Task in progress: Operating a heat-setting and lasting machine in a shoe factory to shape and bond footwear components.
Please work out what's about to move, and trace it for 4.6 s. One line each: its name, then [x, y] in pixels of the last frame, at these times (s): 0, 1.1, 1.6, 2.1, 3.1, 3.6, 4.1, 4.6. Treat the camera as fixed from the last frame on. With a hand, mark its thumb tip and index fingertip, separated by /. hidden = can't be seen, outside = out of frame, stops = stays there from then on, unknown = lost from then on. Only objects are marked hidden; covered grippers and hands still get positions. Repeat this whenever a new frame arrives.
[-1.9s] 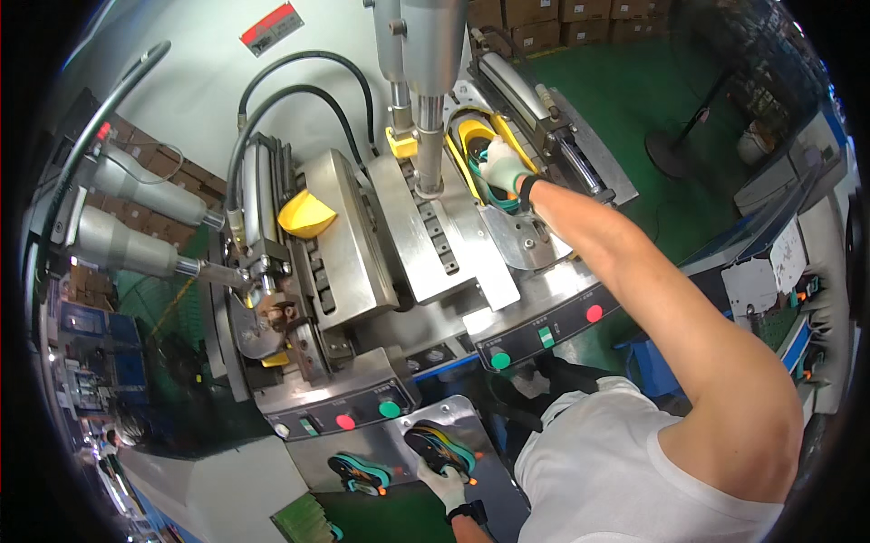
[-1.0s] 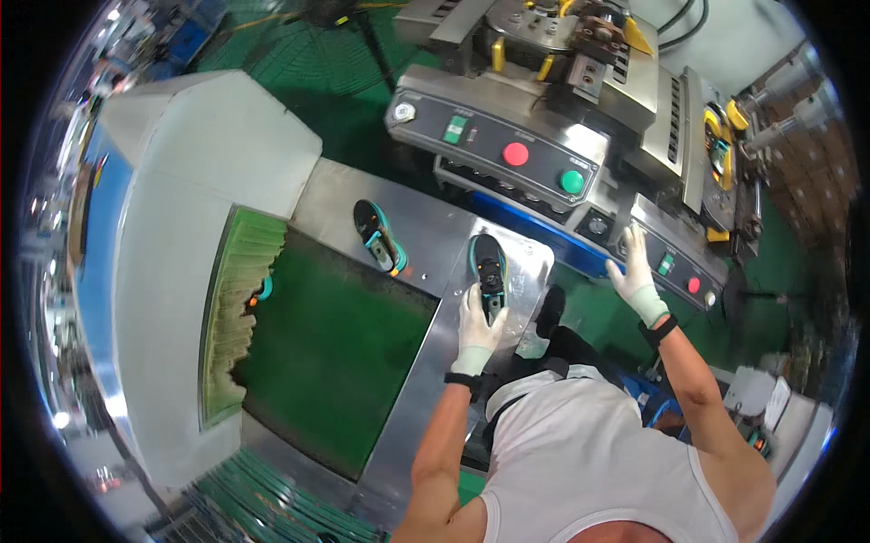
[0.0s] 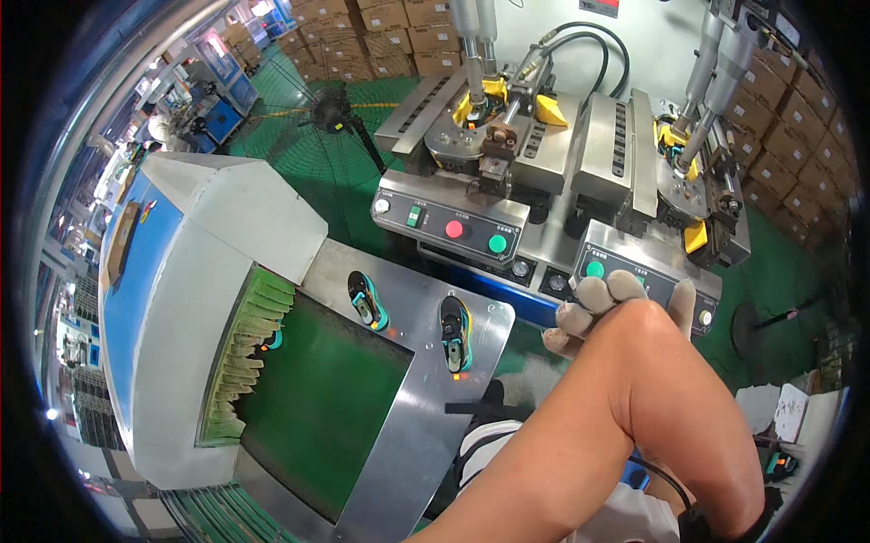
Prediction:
black and teal sneaker: [272, 341] [272, 341] [272, 341] [272, 341] [272, 341] [287, 330] [323, 369] [434, 313]
left hand: [734, 486]/[773, 462] [769, 453]/[806, 412] [749, 432]/[792, 372] [690, 406]/[730, 338] [372, 325]/[369, 320] [274, 326]/[259, 320] [324, 366]/[311, 367] [401, 305]/[413, 286]
right hand: [555, 318]/[540, 302] [631, 325]/[595, 303] [593, 325]/[551, 302] [559, 316]/[513, 297] [580, 380]/[584, 374] [574, 347]/[572, 356] [584, 256]/[577, 263] [480, 294]/[456, 309]

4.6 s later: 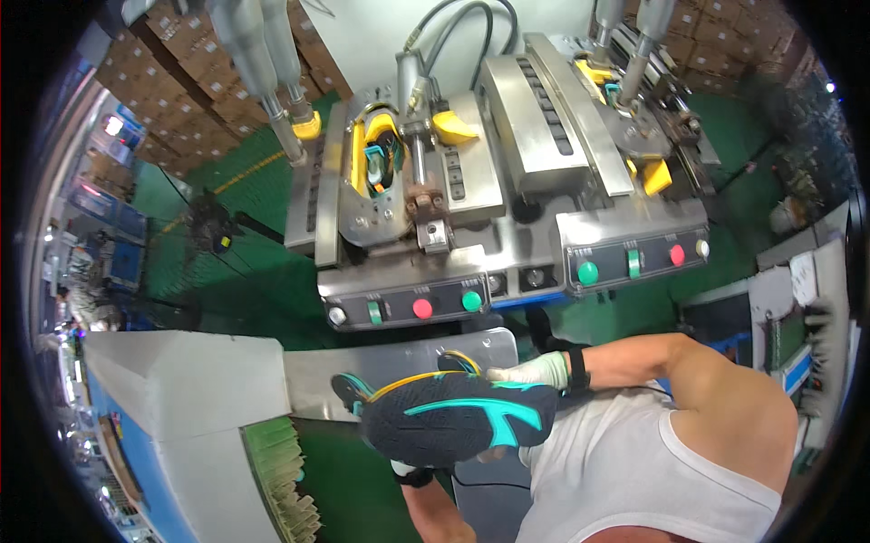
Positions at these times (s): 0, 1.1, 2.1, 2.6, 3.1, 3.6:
black and teal sneaker: [381, 159] hidden [449, 411] [443, 405] [436, 406] [435, 406]
black and teal sneaker: [455, 418] [522, 212] [376, 173] [413, 146] [358, 169] [358, 169]
left hand: [419, 431]/[414, 398] [346, 162]/[319, 166] [466, 416]/[444, 420] [469, 415]/[438, 418] [458, 412]/[431, 417] [459, 412]/[431, 417]
right hand: [488, 375]/[470, 395] [545, 247]/[516, 236] [374, 158]/[377, 156] [396, 154]/[403, 151] [388, 273]/[369, 220] [484, 352]/[460, 312]

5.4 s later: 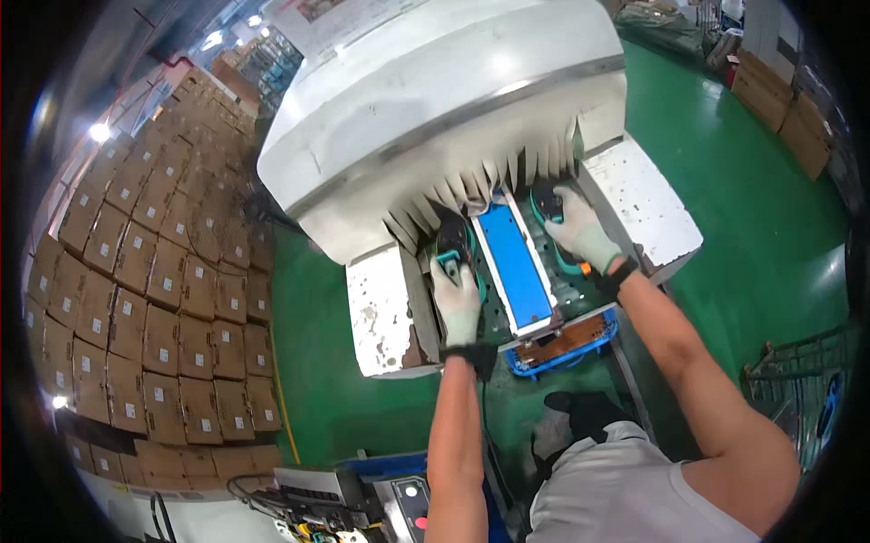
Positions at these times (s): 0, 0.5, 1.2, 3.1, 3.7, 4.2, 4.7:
black and teal sneaker: [555, 217] [524, 273] [524, 273] [524, 273] [524, 273] hidden hidden
black and teal sneaker: [300, 531] [300, 531] [300, 531] [300, 531] [300, 531] [309, 519] [322, 520]
black and teal sneaker: [454, 251] [430, 235] stops
black and teal sneaker: hidden hidden hidden outside outside [345, 524] [336, 523]
left hand: [466, 273]/[435, 261] [503, 462]/[501, 460] outside outside outside [315, 519]/[313, 524] [317, 519]/[317, 524]
right hand: [552, 221]/[559, 189] [497, 399]/[480, 384] [510, 471]/[503, 461] outside outside [380, 520]/[374, 511] [378, 520]/[369, 504]

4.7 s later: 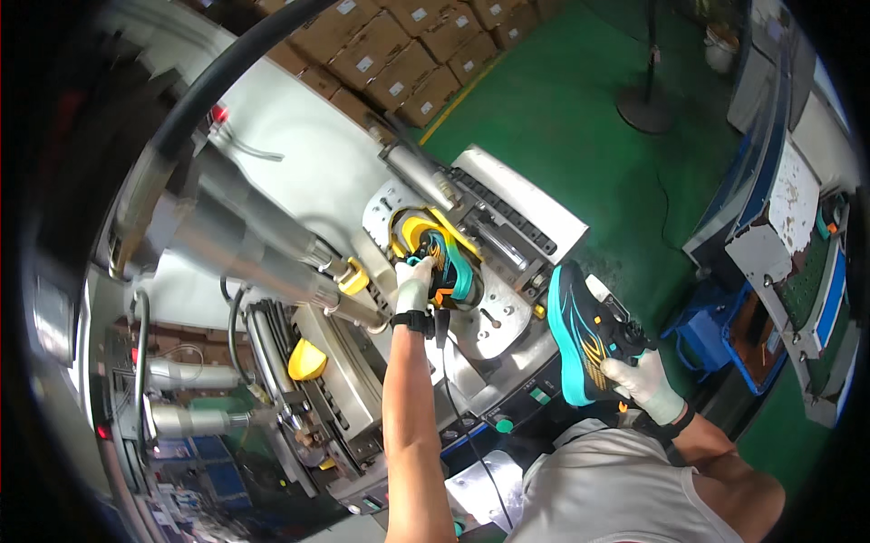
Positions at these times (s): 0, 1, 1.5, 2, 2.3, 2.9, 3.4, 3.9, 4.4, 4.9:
black and teal sneaker: [443, 267] [481, 498] [483, 486] stops
black and teal sneaker: hidden [308, 399] [308, 399] [308, 399] [308, 399] [308, 399] [308, 399] [308, 399] [315, 372] [295, 443]
black and teal sneaker: [593, 335] [460, 243] [409, 254] stops
black and teal sneaker: outside outside outside outside outside outside [488, 542] [431, 498] [463, 439] [344, 435]
left hand: [436, 260]/[420, 261] [504, 502]/[478, 507] [511, 482]/[487, 486] [533, 516]/[523, 522] [493, 540]/outside outside outside [388, 480]/[366, 462] [334, 382]/[318, 379] [311, 457]/[294, 457]
right hand: [605, 364]/[601, 332] [455, 253]/[466, 244] [485, 420]/[455, 391] [540, 442]/[511, 425] [589, 421]/[580, 395] [599, 420]/[602, 404] [490, 511]/[497, 498] [451, 493]/[449, 489] [482, 472]/[455, 446] [362, 438]/[360, 423]

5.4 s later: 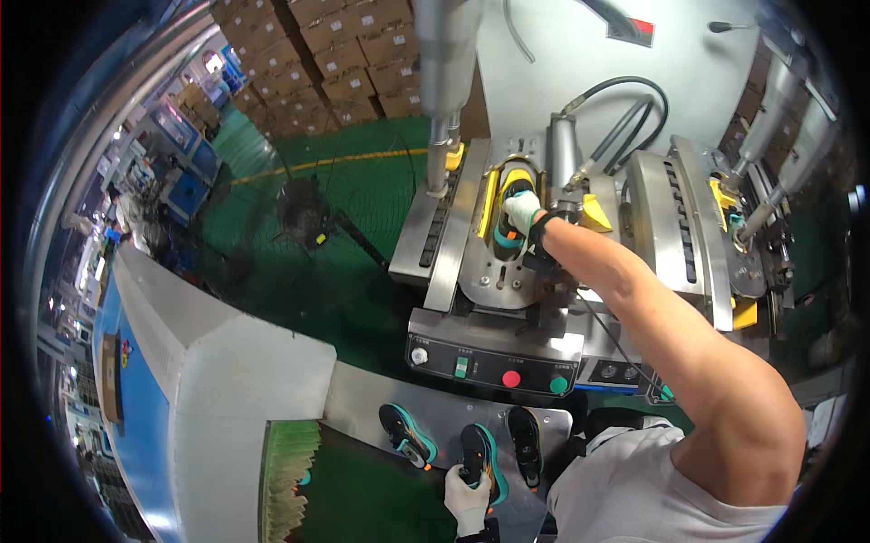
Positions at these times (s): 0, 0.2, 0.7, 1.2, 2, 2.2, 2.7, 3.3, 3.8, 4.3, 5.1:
black and teal sneaker: [525, 443] [525, 443] [525, 443] [525, 443] [559, 463] [583, 467] [692, 479] hidden hidden hidden hidden
black and teal sneaker: [481, 462] [481, 461] [485, 466] [482, 460] [523, 464] [547, 468] [688, 471] hidden hidden hidden hidden
black and teal sneaker: [514, 214] [511, 211] [483, 257] stops
black and teal sneaker: hidden hidden hidden hidden hidden hidden hidden hidden hidden outside [288, 540]
left hand: [484, 475]/[462, 469] [505, 479]/[475, 473] [509, 476]/[481, 476] [517, 474]/[480, 466] [522, 472]/[506, 454] [541, 474]/[532, 455] [657, 484]/[656, 464] [782, 480]/[797, 456] [769, 470]/[783, 450] [459, 509]/[460, 511] [297, 535]/[286, 539]
right hand: [498, 205]/[501, 207] [501, 210]/[503, 212] [464, 188]/[481, 189] [546, 402]/[544, 365] [549, 466]/[549, 464] [571, 468]/[568, 468] [684, 487]/[682, 475] unknown

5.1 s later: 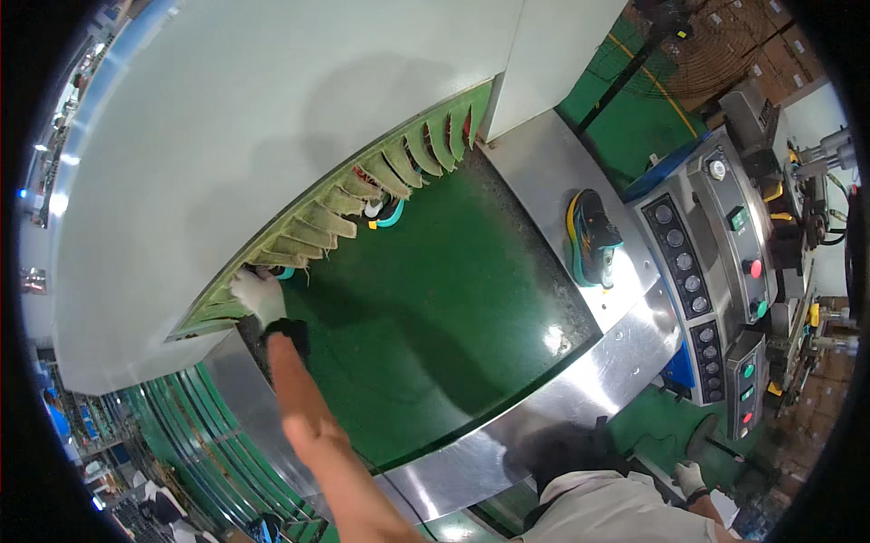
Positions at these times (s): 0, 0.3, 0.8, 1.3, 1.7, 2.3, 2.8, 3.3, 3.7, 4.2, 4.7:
black and teal sneaker: hidden hidden hidden [792, 338] [792, 338] [769, 314] [800, 353] [655, 358] [598, 337] [601, 334] [616, 330]
black and teal sneaker: [276, 273] [270, 267] [427, 383] [780, 417] [802, 424] [783, 452] [806, 399] [780, 317] [777, 325] [786, 331] [797, 336]
left hand: [260, 269]/[239, 266] [248, 273]/[237, 261] [378, 355]/[376, 349] [703, 341]/[690, 351] [784, 393]/[786, 390] [777, 314]/[777, 313] [811, 343]/[816, 347] [668, 369]/[676, 355] [606, 359]/[615, 348] [623, 365]/[613, 327] [640, 366]/[632, 332]
right hand: [676, 465]/[675, 466] [677, 460]/[676, 461] [642, 406]/[644, 389] [703, 429]/[711, 386] [762, 399]/[754, 386] [755, 452]/[749, 441] [790, 401]/[786, 393] [778, 309]/[776, 312] [779, 314]/[777, 317] [786, 323]/[781, 327] [708, 369]/[734, 345]

